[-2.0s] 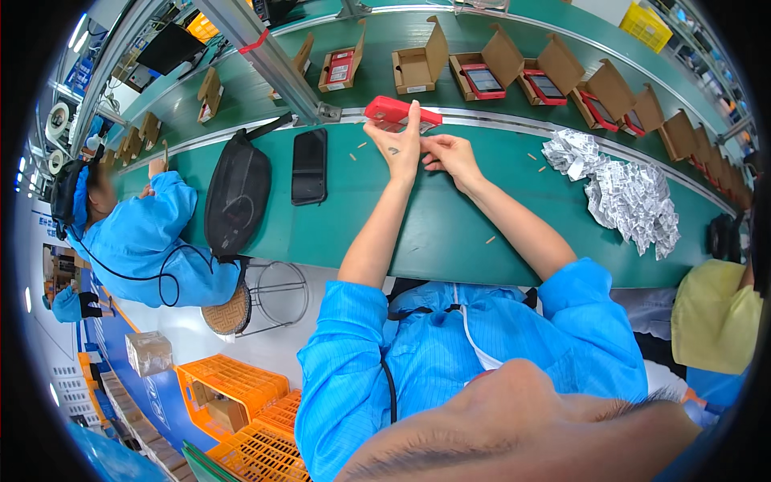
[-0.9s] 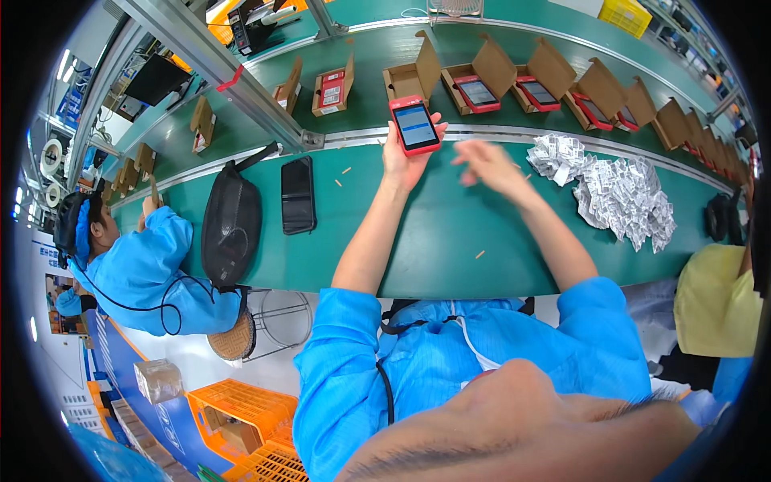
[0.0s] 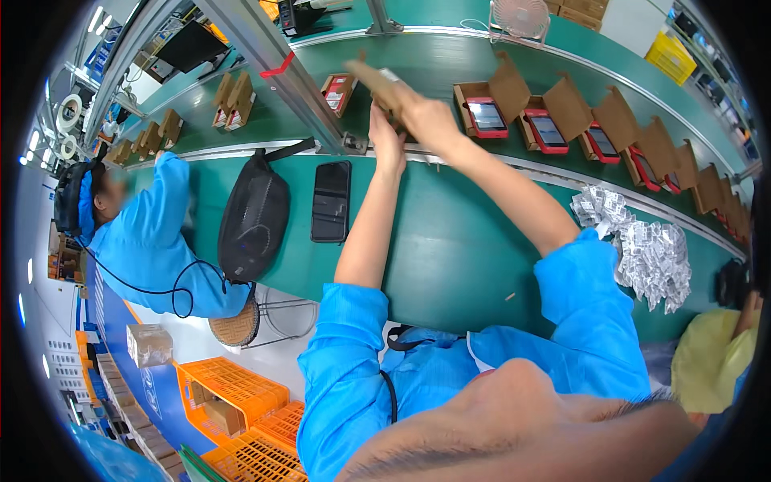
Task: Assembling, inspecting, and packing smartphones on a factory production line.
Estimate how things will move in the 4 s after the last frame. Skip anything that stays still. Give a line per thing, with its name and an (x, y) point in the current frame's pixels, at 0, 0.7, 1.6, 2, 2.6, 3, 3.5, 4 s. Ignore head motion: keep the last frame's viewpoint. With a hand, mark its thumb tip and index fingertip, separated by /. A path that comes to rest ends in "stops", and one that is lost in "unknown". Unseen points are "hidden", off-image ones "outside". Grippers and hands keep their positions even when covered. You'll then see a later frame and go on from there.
red smartphone: hidden (406, 146) (423, 163) (428, 166) (455, 173) (452, 181) (487, 179) (509, 141)
open cardboard box: (383, 89) (500, 127) stops
left hand: (381, 108)/(384, 100) (415, 133)/(406, 135) (430, 139)/(407, 148) (436, 141)/(413, 149) (454, 149)/(427, 151) (441, 151)/(437, 144) (440, 137)/(478, 130) (391, 116)/(397, 113)
right hand: (406, 108)/(403, 92) (468, 145)/(468, 135) (442, 175)/(440, 181) (449, 164)/(443, 167) (459, 174)/(453, 178) (574, 206)/(569, 211) (557, 178)/(551, 176) (461, 127)/(460, 142)

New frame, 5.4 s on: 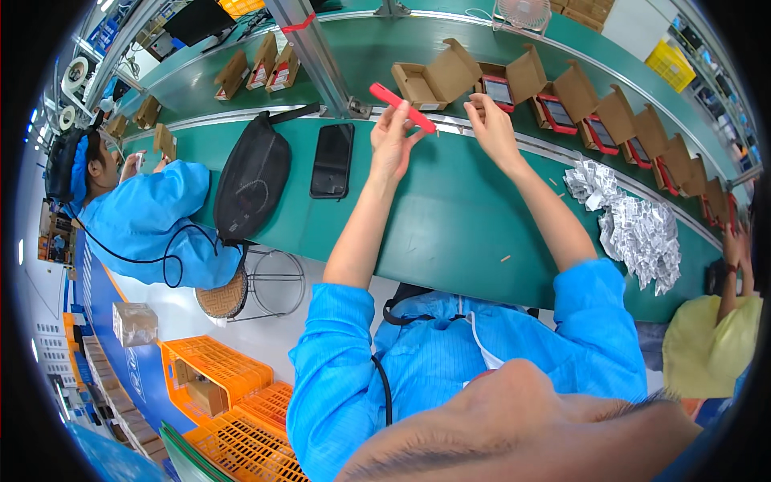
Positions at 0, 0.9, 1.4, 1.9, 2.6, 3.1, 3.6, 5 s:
red smartphone: (402, 108) (424, 120) (429, 109) (552, 101) stops
open cardboard box: (431, 81) (431, 81) (431, 81) (438, 93) (555, 92) stops
red smartphone: (279, 76) (279, 76) (279, 76) (279, 76) hidden hidden (436, 76) (447, 122)
open cardboard box: (284, 70) (284, 70) (284, 70) (284, 70) (346, 34) (401, 35) (443, 71) (494, 85)
left hand: (399, 104)/(408, 101) (428, 108)/(423, 120) (411, 99)/(440, 100) (403, 95)/(403, 102) (366, 46)/(337, 38) (401, 48)/(391, 50) (415, 79)/(410, 76) (446, 122)/(418, 107)
right hand: (465, 109)/(471, 104) (466, 167)/(467, 164) (597, 159)/(610, 153) (456, 87)/(467, 85) (504, 170)/(505, 159) (494, 174)/(495, 169) (440, 77)/(452, 73) (470, 146)/(472, 133)

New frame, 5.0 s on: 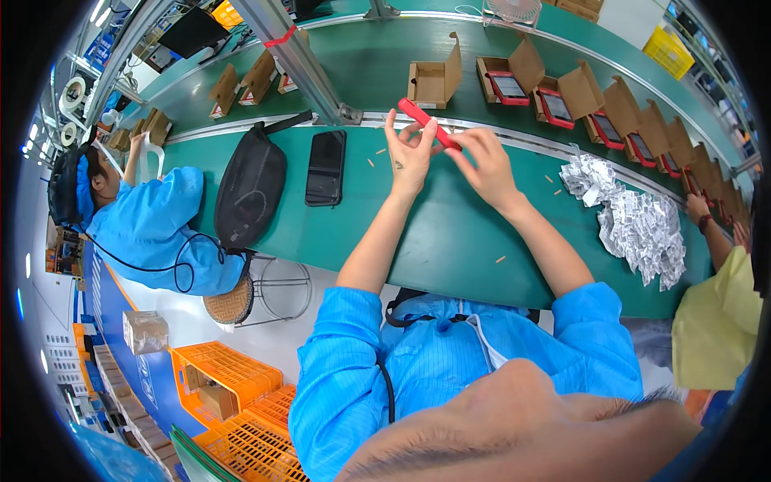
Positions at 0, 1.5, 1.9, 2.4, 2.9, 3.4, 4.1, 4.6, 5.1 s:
red smartphone: (429, 125) (454, 97) (487, 95) stops
left hand: (432, 123)/(405, 110) (428, 107)/(446, 105) (439, 121)/(437, 116) (362, 294)/(373, 295) (385, 291)/(387, 294) (392, 271)/(394, 273) (385, 309)/(389, 304) (400, 299)/(393, 281) (479, 208)/(482, 178)
right hand: (457, 147)/(459, 133) (465, 105)/(455, 111) (433, 228)/(433, 220) (427, 224)/(428, 222) (426, 225)/(427, 223) (430, 232)/(430, 231) (425, 220)/(428, 218) (422, 214)/(424, 214) (417, 216)/(421, 202)

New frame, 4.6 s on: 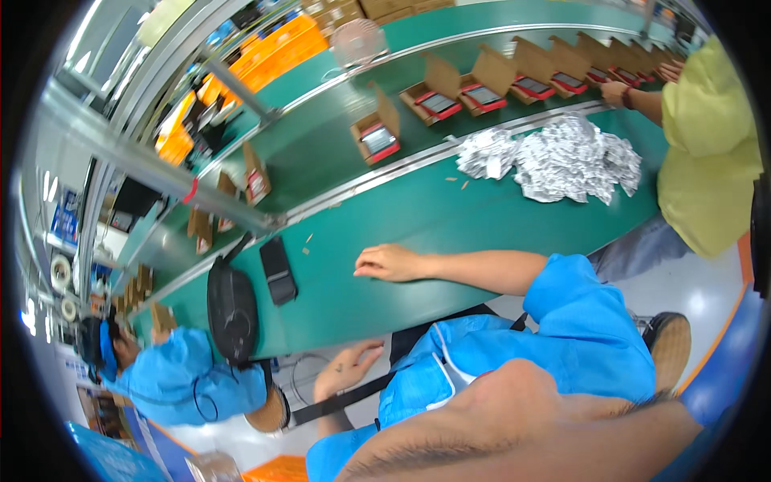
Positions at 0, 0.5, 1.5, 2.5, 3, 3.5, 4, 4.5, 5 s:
left hand: (380, 350)/(374, 338) (412, 242)/(400, 216) unknown
right hand: (362, 274)/(366, 273) (358, 277)/(359, 264) (364, 304)/(361, 289) (371, 319)/(366, 304) (373, 320)/(367, 304) (374, 320)/(367, 304) (374, 319)/(366, 303) stops

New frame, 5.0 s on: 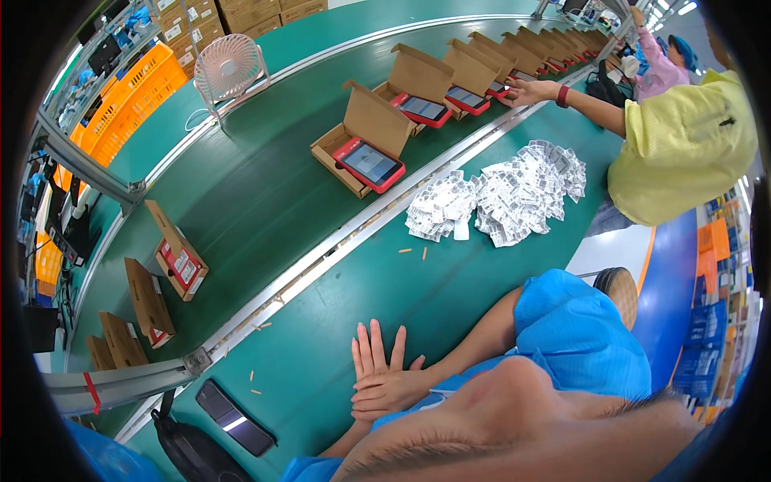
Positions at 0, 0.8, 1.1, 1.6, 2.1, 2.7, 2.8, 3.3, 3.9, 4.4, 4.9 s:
red smartphone: (181, 265) (181, 265) (181, 265) (181, 265) (205, 307) (249, 363) (251, 367) (251, 410) outside (273, 334) (281, 463)
open cardboard box: (178, 255) (178, 255) (178, 255) (178, 255) (218, 377) (269, 473) stops
red smartphone: (158, 335) (158, 335) (158, 335) (158, 335) (158, 335) (158, 335) (158, 335) (158, 335) (158, 335) (158, 335) (174, 319)
open cardboard box: (148, 302) (148, 302) (148, 302) (148, 302) (148, 302) (148, 302) (148, 302) (148, 302) (148, 302) (148, 302) (181, 286)
left hand: (418, 359)/(403, 327) (413, 359)/(397, 326) (417, 352)/(402, 323) (290, 323)/(290, 310) (236, 334)/(234, 305) (241, 333)/(246, 312) (251, 328)/(251, 314) (232, 340)/(248, 326) (268, 354)/(279, 309) (254, 328)/(259, 300) (220, 341)/(212, 322)
right hand: (376, 433)/(355, 418) (379, 439)/(355, 423) (382, 427)/(359, 412) (222, 248)/(230, 224) (263, 299)/(238, 293) (308, 231)/(311, 212) (309, 289)/(302, 270) (315, 361)/(306, 361) (381, 259)/(378, 247) (308, 213)/(307, 229) (195, 268)/(201, 252)

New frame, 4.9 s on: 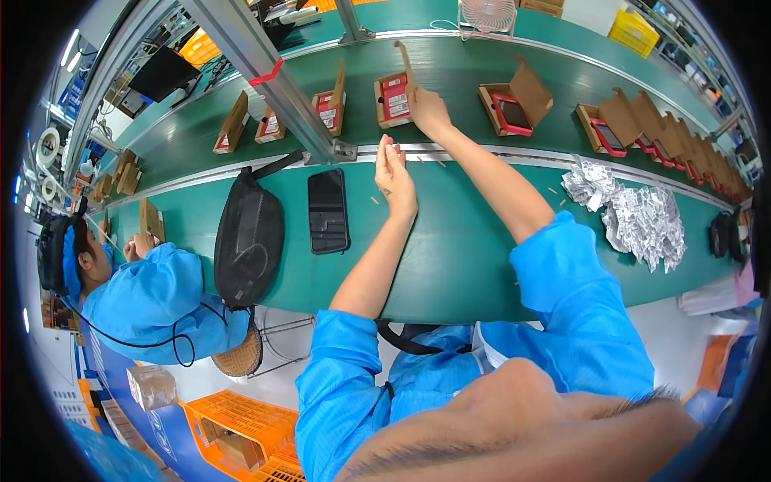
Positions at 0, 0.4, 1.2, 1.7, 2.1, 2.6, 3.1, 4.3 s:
red smartphone: (511, 113) (511, 113) (511, 113) (511, 113) (511, 113) (560, 121) (512, 171) (503, 171)
red smartphone: (394, 98) (398, 171) (407, 160) (427, 164) (474, 152) (533, 123) stops
open cardboard box: (396, 95) (383, 131) (463, 97) stops
left hand: (394, 146)/(393, 135) (379, 152)/(394, 136) (419, 143)/(394, 145) (399, 141)/(417, 144) (424, 131)/(456, 128) (453, 121)/(471, 129) (482, 173)/(494, 150) (479, 176)/(495, 154)
right hand: (409, 97)/(417, 94) (419, 147)/(415, 127) (439, 170)/(432, 160) (486, 194)/(483, 193) (605, 160)/(613, 154) (553, 120)/(542, 126) (511, 185)/(493, 187) unknown

